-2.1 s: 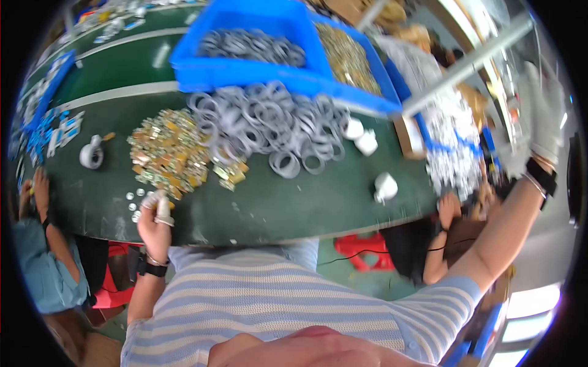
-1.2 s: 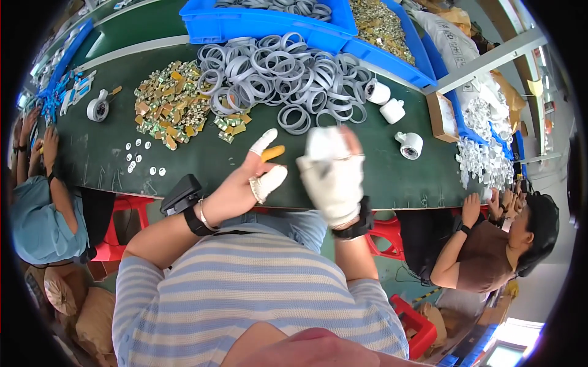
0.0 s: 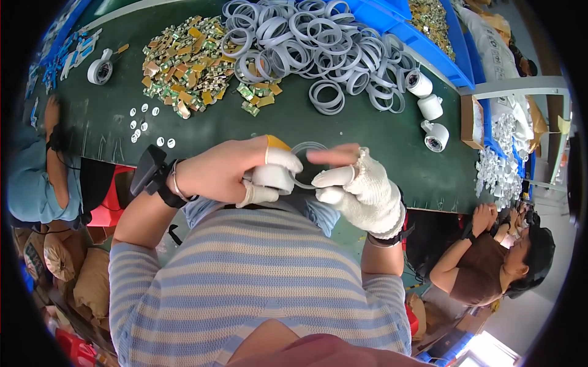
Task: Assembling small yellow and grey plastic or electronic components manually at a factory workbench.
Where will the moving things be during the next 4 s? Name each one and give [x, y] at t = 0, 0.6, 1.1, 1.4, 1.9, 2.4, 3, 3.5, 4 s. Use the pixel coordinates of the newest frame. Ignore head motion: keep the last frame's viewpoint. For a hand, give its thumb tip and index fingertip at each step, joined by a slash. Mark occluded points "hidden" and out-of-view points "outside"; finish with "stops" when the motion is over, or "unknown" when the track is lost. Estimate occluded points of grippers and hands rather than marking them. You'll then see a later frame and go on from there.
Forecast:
white cylindrical plastic housing: [273, 177] [260, 129] [277, 136] [275, 137] [286, 165] [342, 156] [345, 149] [315, 166] [313, 167]
grey plastic ring: [310, 165] [300, 163] [289, 159] [285, 159] [294, 171] [349, 154] [350, 145] hidden hidden
small green and yellow circuit board: hidden hidden hidden hidden hidden hidden hidden [290, 150] [290, 164]
left hand: [271, 198]/[296, 170] [253, 129]/[265, 99] [273, 176]/[277, 106] [281, 189]/[274, 107] [292, 196]/[309, 156] [240, 97]/[252, 90] [241, 98]/[244, 85] [278, 145]/[284, 133] [282, 168]/[286, 151]
right hand: [318, 196]/[317, 177] [303, 197]/[305, 186] [313, 172]/[311, 156] [311, 167]/[304, 159] [275, 186]/[293, 135] [335, 131]/[349, 129] [324, 173]/[327, 169] [303, 167]/[303, 161] [307, 171]/[307, 165]

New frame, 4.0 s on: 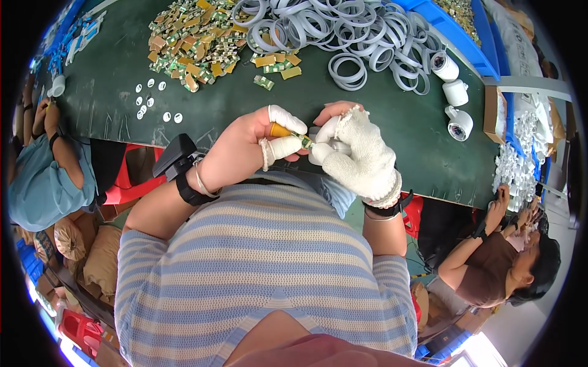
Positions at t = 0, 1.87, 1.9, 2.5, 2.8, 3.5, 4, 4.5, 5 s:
white cylindrical plastic housing: [331, 147] [321, 145] [321, 145] [271, 142] [112, 57] [97, 29] stops
white cylindrical plastic housing: [459, 125] [459, 125] [459, 125] [459, 125] [468, 124] [304, 152] [276, 132] [277, 141] [293, 113]
grey plastic ring: hidden [312, 131] [312, 131] [274, 122] hidden hidden hidden hidden hidden
grey plastic ring: [347, 69] [347, 69] [347, 69] [347, 69] [347, 69] [347, 69] [348, 97] [322, 120] [300, 139]
small green and yellow circuit board: [305, 141] [303, 149] [303, 149] [240, 115] [182, 77] [106, 33] stops
left hand: [295, 145]/[301, 127] [293, 154]/[297, 141] [293, 155]/[296, 141] [230, 128]/[227, 113] [106, 72]/[99, 57] [309, 171]/[321, 114] [293, 160]/[295, 91] [289, 160]/[300, 101] [293, 169]/[288, 79]
right hand: [324, 150]/[324, 143] [316, 156]/[318, 150] [315, 157]/[318, 150] [317, 156]/[330, 120] [422, 101]/[438, 93] [337, 106]/[348, 78] [397, 103]/[368, 66] [326, 152]/[331, 134] [322, 158]/[327, 135]

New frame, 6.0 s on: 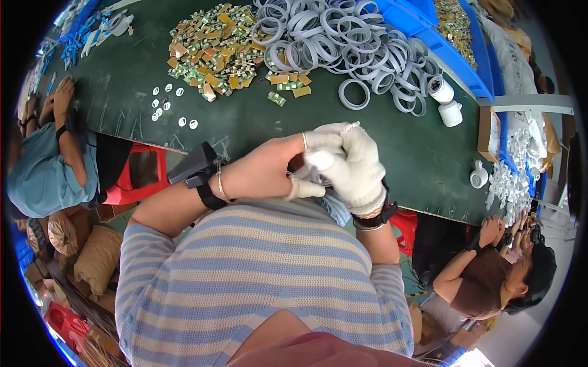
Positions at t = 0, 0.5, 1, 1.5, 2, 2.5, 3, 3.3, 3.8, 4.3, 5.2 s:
white cylindrical plastic housing: [312, 165] [360, 139] [328, 174] [327, 169] [324, 162] [320, 160] [318, 157] [311, 156] [146, 62] [154, 20] [154, 20]
white cylindrical plastic housing: [450, 114] [450, 114] [450, 114] [450, 114] [450, 114] [450, 114] [450, 114] [450, 114] [451, 114] [319, 143] [297, 149]
grey plastic ring: [338, 140] [363, 136] [350, 140] [337, 145] [322, 151] [318, 148] [315, 150] [243, 103] [153, 54] [151, 26] [151, 26]
small green and yellow circuit board: [277, 98] [290, 118] [306, 140] [309, 155] [310, 161] [308, 162] [307, 167] hidden hidden hidden [130, 21]
left hand: [319, 192]/[341, 145] [271, 105]/[275, 93] [298, 150]/[307, 133] [301, 162]/[304, 145] [300, 170]/[303, 156] [296, 169]/[301, 156] [299, 172]/[302, 160] [286, 170]/[290, 160] [129, 69]/[127, 57] [305, 161]/[322, 123] [300, 175]/[317, 122]
right hand: [310, 154]/[321, 134] [335, 160]/[348, 146] [329, 158]/[333, 152] [325, 165]/[327, 162] [324, 168]/[326, 165] [319, 169]/[321, 162] [314, 176]/[316, 167] [304, 174]/[309, 166] [440, 116]/[460, 106] [321, 168]/[314, 129] [394, 133]/[374, 98]

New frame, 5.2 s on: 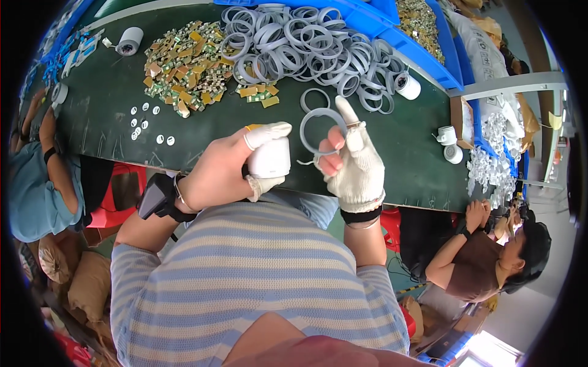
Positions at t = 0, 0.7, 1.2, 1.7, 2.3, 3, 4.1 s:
white cylindrical plastic housing: [269, 157] [265, 132] [278, 142] [274, 143] [273, 134] [274, 151] [330, 148]
grey plastic ring: [323, 131] [323, 143] [287, 161] [282, 160] [283, 160] [281, 160] [334, 145]
left hand: [275, 182]/[286, 129] [252, 126]/[271, 107] [279, 190]/[274, 113] [278, 185]/[272, 114] [277, 176]/[267, 107] [281, 189]/[276, 121] [284, 113]/[285, 106]
right hand: [360, 132]/[339, 101] [342, 160]/[337, 142] [307, 172]/[301, 155] [301, 171]/[300, 152] [297, 178]/[302, 155] [295, 164]/[304, 137] [311, 173]/[315, 165]

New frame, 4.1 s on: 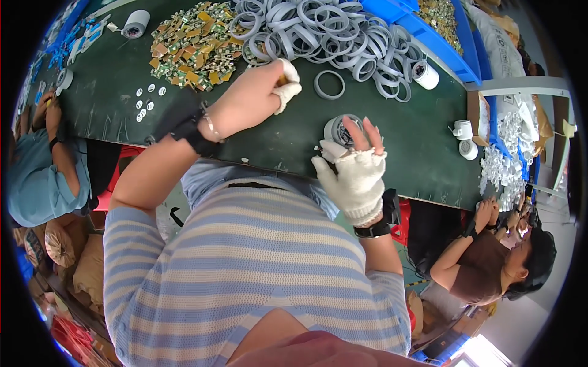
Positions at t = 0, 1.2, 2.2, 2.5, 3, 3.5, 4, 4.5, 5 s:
white cylindrical plastic housing: [343, 132] [310, 150] [295, 145] [291, 144] [119, 89] [61, 83] stops
white cylindrical plastic housing: [424, 74] [424, 74] [424, 74] [424, 74] [422, 69] [285, 149] [263, 132] [260, 136] [278, 115]
grey plastic ring: [347, 130] hidden [295, 140] [295, 141] [122, 78] hidden hidden hidden hidden
grey plastic ring: [329, 84] [329, 84] [329, 84] [329, 84] [329, 84] [329, 84] [335, 104] [298, 121] [289, 134]
left hand: [295, 95]/[296, 88] [283, 159]/[287, 148] [276, 160]/[280, 149] [280, 167]/[283, 151] [107, 89]/[107, 80] [282, 184]/[297, 120] [274, 157]/[281, 106] [252, 150]/[283, 119] [280, 167]/[275, 87]
right hand: [322, 159]/[327, 151] [302, 161]/[307, 153] [297, 166]/[300, 155] [296, 166]/[300, 158] [420, 67]/[437, 74] [284, 163]/[293, 126] [368, 112]/[353, 99] [320, 139]/[328, 98] [315, 143]/[310, 123]

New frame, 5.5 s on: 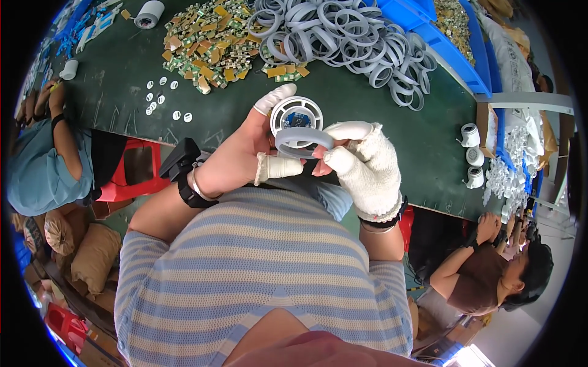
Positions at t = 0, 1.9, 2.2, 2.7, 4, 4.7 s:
white cylindrical plastic housing: [297, 119] [313, 163] [316, 156] [317, 152] [310, 147] [113, 26]
white cylindrical plastic housing: [469, 135] [469, 135] [469, 135] [469, 135] [469, 135] [463, 112]
grey plastic ring: [304, 142] hidden hidden [315, 135] hidden hidden
small green and yellow circuit board: hidden [306, 128] [303, 139] [304, 146] [295, 151] hidden
left hand: [299, 173]/[292, 88] [293, 123]/[303, 112] [292, 145]/[301, 129] [295, 151]/[301, 137] [285, 154]/[290, 145] [189, 72]/[183, 39]
right hand: [329, 155]/[326, 135] [328, 147]/[330, 143] [318, 155]/[320, 148] [318, 158]/[320, 150] [304, 165]/[304, 152] [465, 105]/[473, 109]

